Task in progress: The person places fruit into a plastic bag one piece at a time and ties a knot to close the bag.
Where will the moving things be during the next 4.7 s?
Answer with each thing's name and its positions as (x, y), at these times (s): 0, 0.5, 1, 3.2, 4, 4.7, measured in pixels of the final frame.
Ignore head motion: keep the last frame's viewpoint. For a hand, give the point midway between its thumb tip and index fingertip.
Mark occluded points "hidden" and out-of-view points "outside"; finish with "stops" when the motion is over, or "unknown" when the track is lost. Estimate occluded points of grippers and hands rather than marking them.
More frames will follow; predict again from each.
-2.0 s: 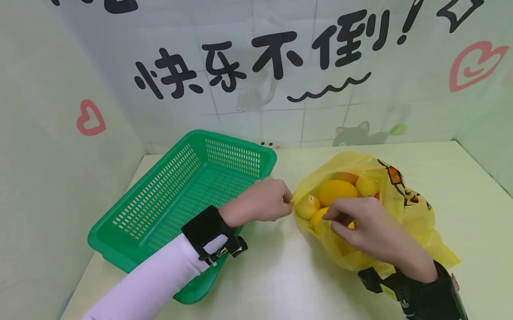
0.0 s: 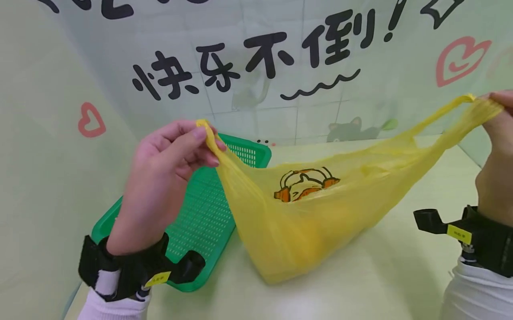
yellow plastic bag of fruit: (317, 212) (324, 210) (329, 209) (319, 222) (319, 223) (326, 221)
left hand: (210, 137) (218, 126) (281, 170) (251, 167) (259, 179) (271, 178)

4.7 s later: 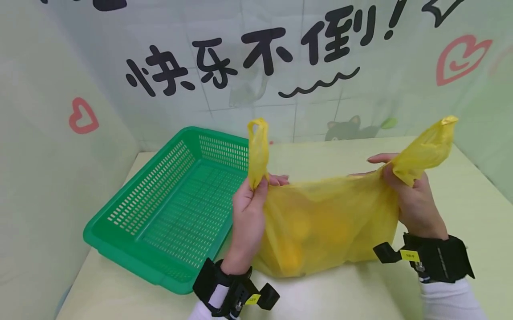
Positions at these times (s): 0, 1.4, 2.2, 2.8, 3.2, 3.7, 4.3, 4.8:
yellow plastic bag of fruit: (325, 222) (306, 226) stops
left hand: (269, 178) (302, 184) (305, 168) (299, 173) (300, 176) (294, 174) (291, 174) (289, 172)

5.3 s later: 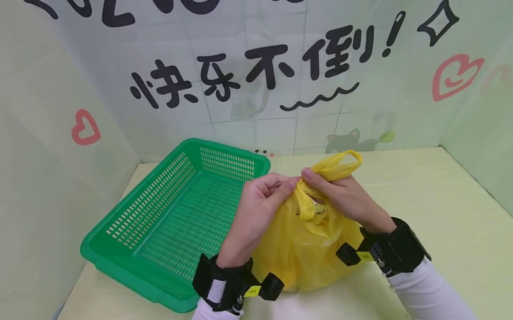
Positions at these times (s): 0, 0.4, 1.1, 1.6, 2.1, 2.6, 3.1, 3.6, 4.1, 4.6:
left hand: (295, 183) (301, 190) (302, 201) (299, 199) (292, 187) (284, 181) (289, 186) (285, 189) (285, 181) (279, 179)
right hand: (298, 182) (307, 184) (304, 207) (305, 211) (306, 207) (296, 197) (294, 189) (297, 187) (297, 188) (306, 194)

